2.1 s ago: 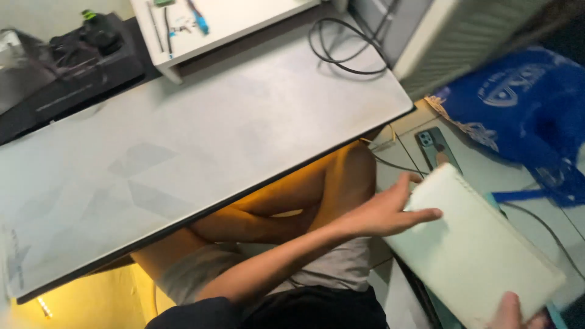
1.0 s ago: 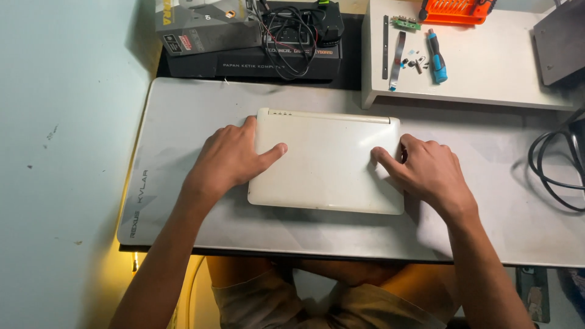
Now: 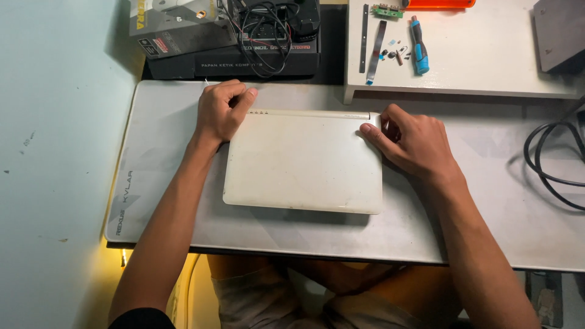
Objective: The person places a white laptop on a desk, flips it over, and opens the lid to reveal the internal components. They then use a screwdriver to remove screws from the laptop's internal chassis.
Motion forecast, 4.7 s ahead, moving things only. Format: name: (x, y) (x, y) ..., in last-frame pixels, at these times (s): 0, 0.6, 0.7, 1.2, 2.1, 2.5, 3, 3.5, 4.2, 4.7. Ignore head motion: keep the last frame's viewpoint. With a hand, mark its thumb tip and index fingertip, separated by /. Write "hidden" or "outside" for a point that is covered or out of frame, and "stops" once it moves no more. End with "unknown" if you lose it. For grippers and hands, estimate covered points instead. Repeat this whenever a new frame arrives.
white Acer laptop: (303, 162) (303, 162) (303, 162) (303, 162) (309, 169) (313, 164) (310, 164) (315, 145) (308, 193) (307, 191)
left hand: (254, 91)/(237, 114) (248, 85)/(234, 109) (243, 83)/(232, 109) (248, 86)/(241, 111) (284, 149)/(258, 117) (307, 178)/(285, 105) (257, 98)/(250, 102) (253, 150)/(258, 127) (258, 165)/(273, 149) (258, 152)/(276, 144)
right hand: (363, 129)/(386, 130) (380, 120)/(388, 130) (383, 118)/(390, 130) (368, 124)/(386, 128) (358, 136)/(370, 120) (351, 150)/(357, 114) (338, 137)/(358, 120) (355, 152)/(397, 112) (350, 207)/(343, 206) (339, 236)/(342, 212)

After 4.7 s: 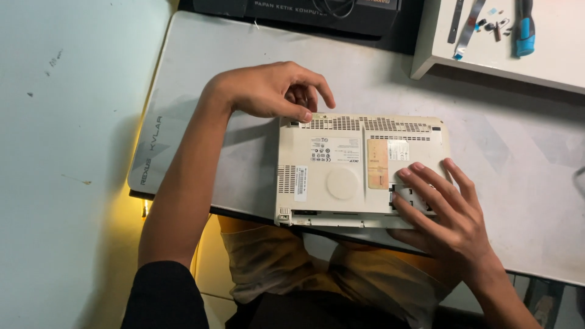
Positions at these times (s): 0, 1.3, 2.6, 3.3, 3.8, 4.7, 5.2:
white Acer laptop: (361, 171) (367, 154) (371, 150) (371, 150) (371, 150) (371, 142) (376, 135)
left hand: (312, 120)/(331, 114) (348, 93)/(348, 90) (362, 59)/(362, 64) (376, 60)/(370, 61) (380, 56)/(375, 65) (366, 75)/(357, 90) (346, 79)/(360, 72)
right hand: (384, 223)/(396, 200) (375, 191)/(387, 132) (370, 93)/(374, 92) (365, 87)/(372, 92) (371, 80)/(369, 85) (412, 175)/(424, 105) (421, 162)/(427, 84)

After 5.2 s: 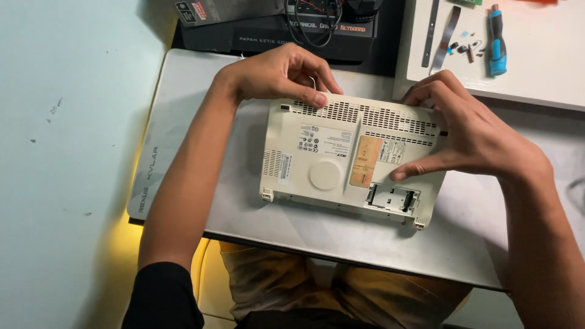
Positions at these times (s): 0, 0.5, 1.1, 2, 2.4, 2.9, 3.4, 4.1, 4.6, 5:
white Acer laptop: (353, 159) (340, 178) (344, 171) (348, 168) (315, 162) (316, 158) (336, 160) (356, 157) (346, 162) (346, 161)
left hand: (325, 105)/(339, 97) (323, 117)/(335, 111) (331, 128)/(328, 109) (287, 73)/(329, 98) (279, 67)/(344, 93) (279, 76)/(332, 105) (292, 90)/(344, 104) (291, 90)/(347, 99) (293, 96)/(346, 103) (291, 91)/(347, 102)
right hand: (403, 181)/(404, 105) (394, 186)/(393, 118) (388, 175)/(391, 108) (389, 181)/(423, 109) (396, 177)/(430, 104) (407, 165)/(431, 97) (390, 172)/(426, 101) (382, 167)/(422, 110) (383, 166)/(416, 114) (389, 161)/(412, 100)

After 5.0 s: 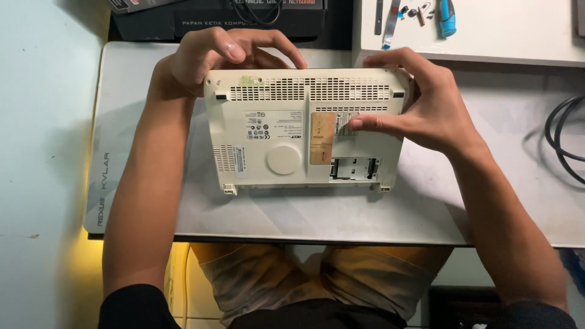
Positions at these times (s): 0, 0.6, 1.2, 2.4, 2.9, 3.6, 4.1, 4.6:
white Acer laptop: (306, 130) (311, 121) (306, 136) (311, 129) (316, 110) (303, 115) stops
left hand: (237, 61)/(303, 71) (257, 54)/(294, 64) (267, 63)/(294, 73) (232, 190)/(208, 144) (239, 198)/(213, 152) (179, 47)/(174, 25) (199, 20)/(203, 27) (193, 33)/(208, 12)
right hand: (354, 128)/(370, 62) (369, 153)/(384, 134) (337, 188)/(325, 162) (328, 187)/(294, 136) unknown

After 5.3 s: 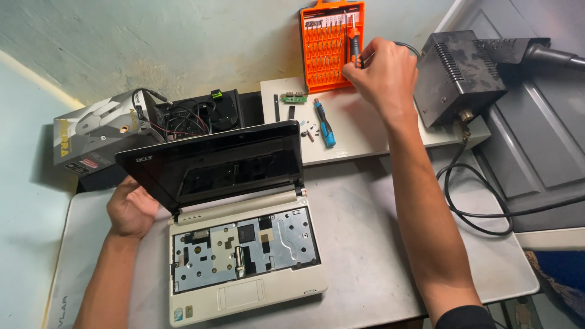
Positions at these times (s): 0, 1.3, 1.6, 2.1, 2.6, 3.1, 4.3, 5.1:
orange and black screwdriver: (355, 46) (342, 100) (357, 122) (357, 39) (342, 26) (334, 31) (266, 201) (258, 202)
left hand: (138, 180)/(150, 173) (143, 175)/(157, 169) (144, 177)/(157, 172) (135, 184)/(145, 178) (137, 195)/(151, 185) (140, 191)/(152, 189) (231, 205)/(232, 189) (227, 200)/(233, 195)
right hand: (355, 70)/(365, 66) (317, 70)/(326, 92) (329, 99)/(328, 117) (336, 40)/(337, 39) (322, 30)/(320, 23) (321, 31)/(322, 32) (268, 203)/(257, 197) (244, 205)/(239, 196)

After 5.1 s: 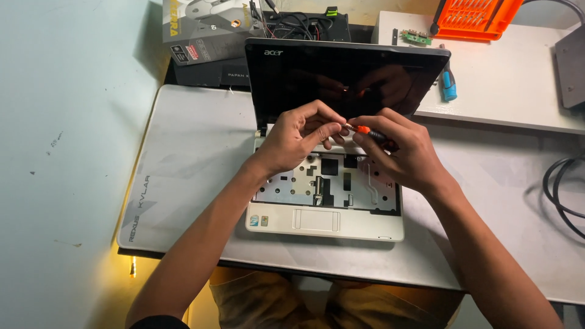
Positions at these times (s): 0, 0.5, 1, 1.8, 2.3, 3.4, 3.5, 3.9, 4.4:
orange and black screwdriver: (373, 135) (373, 137) (375, 141) (369, 142) (353, 141) (338, 142) (338, 142) hidden hidden
small metal screwdriver bit: (346, 126) (345, 129) (343, 136) (321, 150) (316, 153) (312, 153) (312, 153) hidden hidden
left hand: (340, 125)/(345, 122) (340, 129)/(344, 126) (341, 135)/(345, 133) (307, 148)/(306, 150) (314, 151)/(317, 150) (312, 152)/(313, 150) (312, 152)/(313, 150) (309, 152)/(309, 149) (305, 153)/(313, 150)
right hand: (354, 135)/(351, 125) (354, 137)/(352, 128) (355, 146)/(355, 132) (355, 153)/(357, 136) (347, 153)/(342, 144) (339, 153)/(335, 146) (338, 152)/(335, 149) (318, 136)/(349, 143) (312, 143)/(330, 147)

